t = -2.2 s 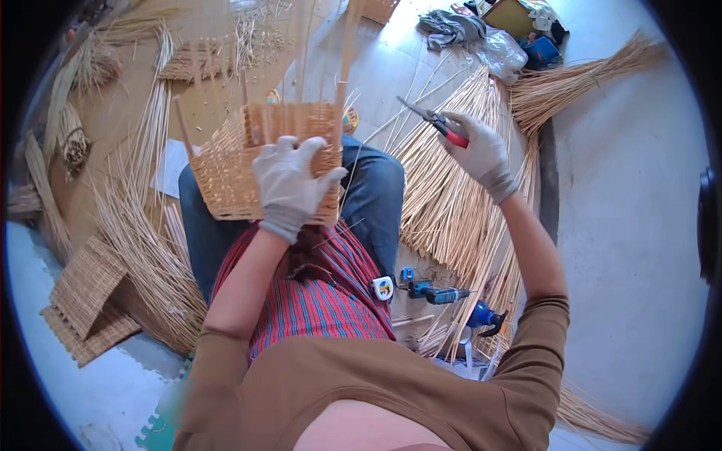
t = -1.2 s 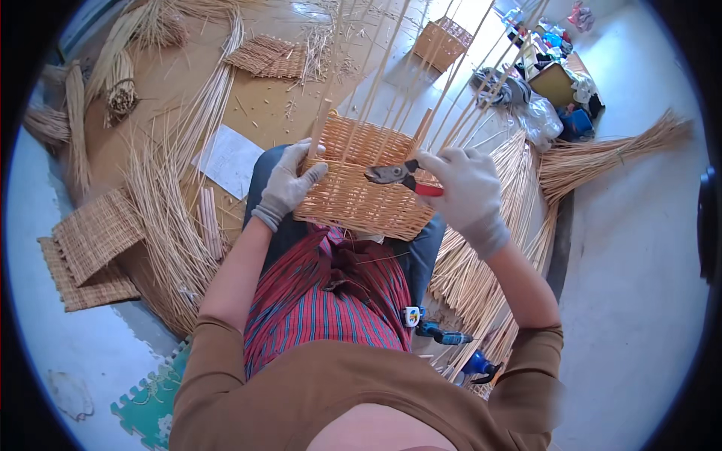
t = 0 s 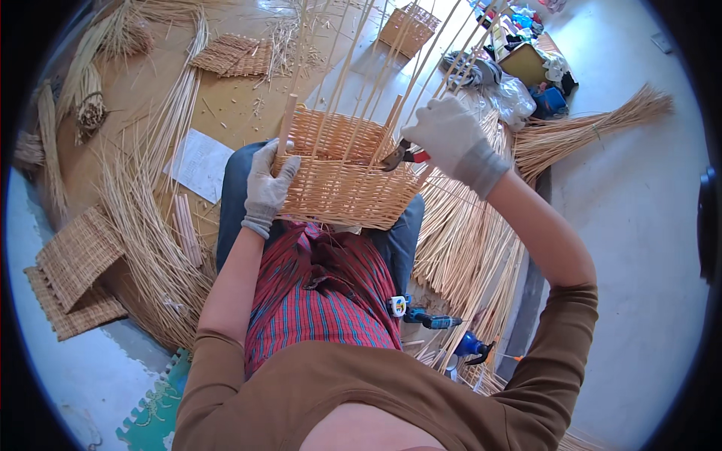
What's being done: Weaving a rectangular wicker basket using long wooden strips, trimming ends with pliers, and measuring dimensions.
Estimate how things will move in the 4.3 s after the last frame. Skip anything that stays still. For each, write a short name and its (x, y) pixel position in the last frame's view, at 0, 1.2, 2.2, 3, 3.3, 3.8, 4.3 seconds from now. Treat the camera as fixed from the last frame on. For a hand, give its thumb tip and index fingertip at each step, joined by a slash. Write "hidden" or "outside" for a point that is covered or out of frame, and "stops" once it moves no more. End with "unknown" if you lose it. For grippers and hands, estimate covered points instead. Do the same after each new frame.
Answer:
unfinished wicker basket: (344, 171) (332, 167) (363, 196) (347, 179) stops
red-handled cutting pliers: (403, 154) (434, 163) (441, 243) (366, 167) (353, 160) (379, 170) (409, 177)
left hand: (297, 160)/(286, 145) (381, 206)/(394, 167) (337, 236)/(340, 203) (305, 157)/(296, 147) (304, 159)/(296, 148) (303, 162)/(294, 148) (297, 162)/(290, 149)
right hand: (425, 138)/(420, 138) (456, 154)/(445, 143) (422, 241)/(414, 237) (389, 179)/(382, 141) (379, 163)/(376, 147) (408, 175)/(402, 163) (431, 179)/(423, 164)

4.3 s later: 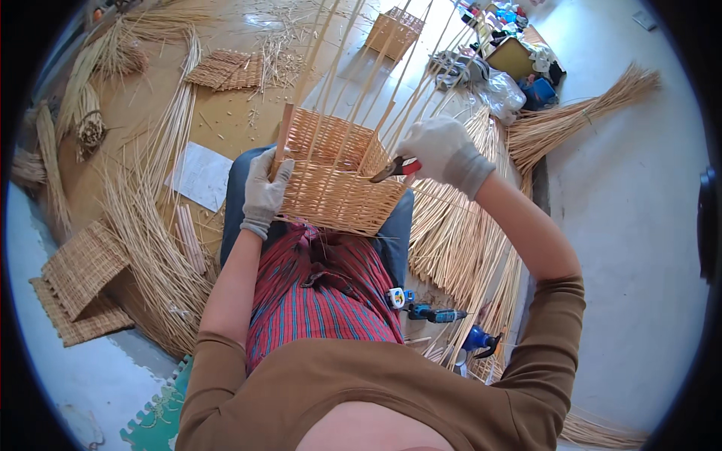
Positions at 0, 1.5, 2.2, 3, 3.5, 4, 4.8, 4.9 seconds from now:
unfinished wicker basket: (338, 175) (326, 176) (319, 171) (402, 207) (377, 196) (331, 170) (332, 166) (328, 164)
red-handled cutting pliers: (397, 168) (398, 183) hidden hidden hidden hidden hidden hidden
white tape measure: (396, 298) (396, 298) (396, 298) (396, 298) (396, 298) (390, 301) (384, 244) (372, 237)
left hand: (290, 163)/(284, 152) (263, 167)/(257, 156) (260, 155)/(251, 145) (389, 251)/(394, 183) (366, 211)/(351, 153) (380, 194)/(384, 161) (334, 154)/(333, 119) (332, 156)/(339, 117)
right hand: (418, 169)/(410, 155) (422, 192)/(422, 168) (354, 292)/(362, 295) (392, 226)/(392, 220) (395, 236)/(395, 230) (371, 305)/(384, 284) (382, 220)/(375, 231) (371, 211)/(364, 222)

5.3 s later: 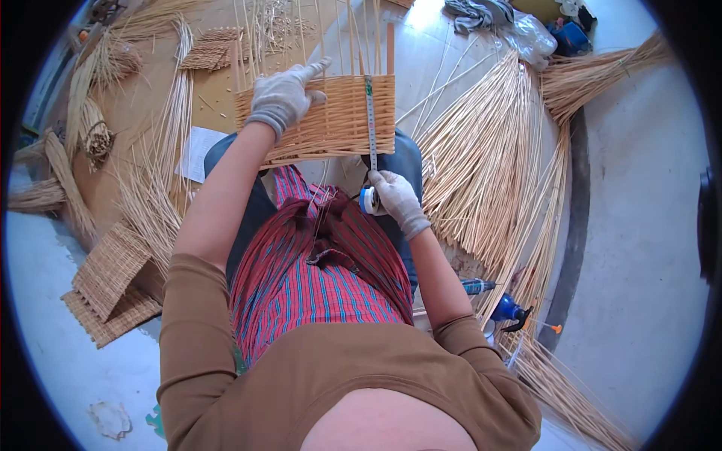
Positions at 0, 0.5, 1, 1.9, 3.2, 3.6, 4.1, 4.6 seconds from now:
unfinished wicker basket: (319, 120) (320, 124) (318, 128) (320, 126) (341, 151) (348, 146) (349, 141) (353, 140)
white tape measure: (370, 201) (362, 206) (366, 211) (385, 170) hidden (387, 281) stops
left hand: (323, 96)/(327, 60) (323, 101)/(323, 63) (317, 112)/(322, 73) (314, 121)/(321, 80) (285, 161)/(312, 122) (308, 161)/(310, 113) (310, 153)/(306, 106) (306, 146)/(323, 105)
right hand: (371, 174)/(369, 186) (369, 178)/(370, 188) (368, 182)/(366, 193) (387, 140)/(386, 150) (361, 265)/(373, 240) (439, 217)/(455, 210) (463, 230)/(466, 229) (460, 225)/(481, 225)

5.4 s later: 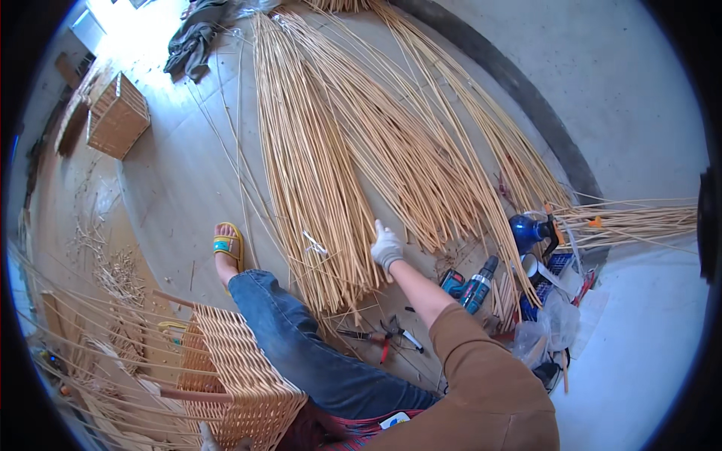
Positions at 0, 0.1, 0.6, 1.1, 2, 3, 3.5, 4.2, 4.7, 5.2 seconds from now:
large pile of wicker strips: (312, 186) (311, 186) (298, 197) stops
right hand: (374, 243)/(379, 219) (366, 247)/(372, 223) (353, 226)/(369, 203) (378, 232)/(380, 211) (372, 197)/(373, 195) (399, 277)/(401, 274) (402, 268)/(405, 259) (394, 206)/(427, 184) (396, 214)/(418, 190) (398, 206)/(429, 184)

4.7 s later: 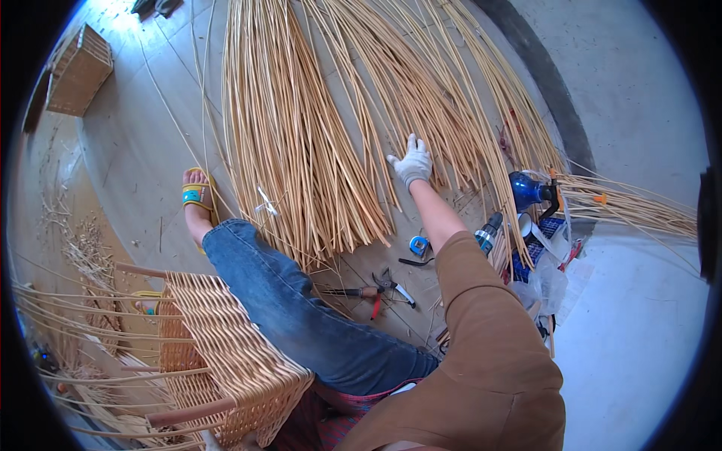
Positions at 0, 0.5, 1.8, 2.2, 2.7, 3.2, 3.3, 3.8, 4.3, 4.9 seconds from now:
unfinished wicker basket: (229, 359) (230, 359) (231, 354) (228, 355) (232, 355) (231, 377) (234, 379) (224, 380) (238, 447) (236, 409)
small bundle of wicker strips: hidden hidden (377, 91) (374, 85) (380, 69) (424, 148) (443, 172) (608, 227) (289, 329) (351, 383)
left hand: (235, 442)/(197, 425) (236, 445)/(197, 428) (237, 439)/(203, 430) (237, 439)/(200, 430) (252, 423)/(209, 418) (272, 432)/(243, 439) (269, 433)/(239, 443) (259, 432)/(233, 439) outside outside
right hand: (391, 157)/(417, 134) (394, 149)/(429, 129) (389, 147)/(398, 141) (385, 147)/(396, 137) (399, 121)/(395, 125) (473, 263)/(460, 257) (499, 290)/(475, 281) (611, 378)/(600, 353) outside (313, 394)/(301, 385)

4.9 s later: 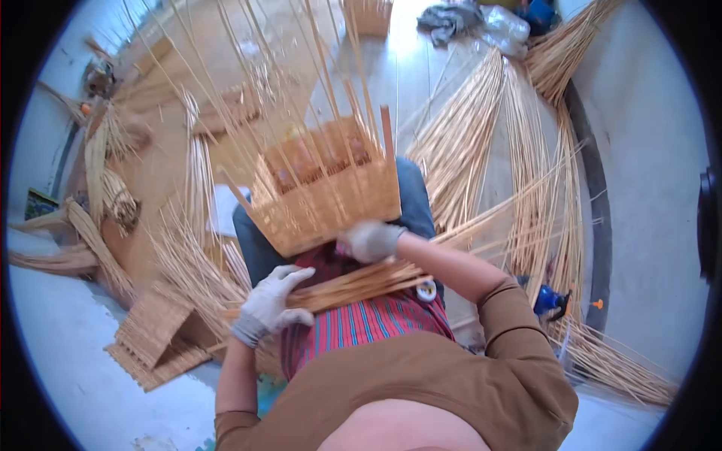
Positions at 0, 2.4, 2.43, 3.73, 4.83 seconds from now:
single wicker strip: hidden (379, 207) (383, 200) (441, 146) (409, 150)
left hand: (317, 312)/(308, 269) (315, 233)/(316, 207) (305, 237)/(307, 218) (338, 171)/(337, 173) (317, 182)/(289, 156)
right hand: (349, 256)/(342, 250) (399, 211)/(396, 203) (409, 197)/(406, 188) (413, 147)/(417, 145) (389, 187)/(386, 187)

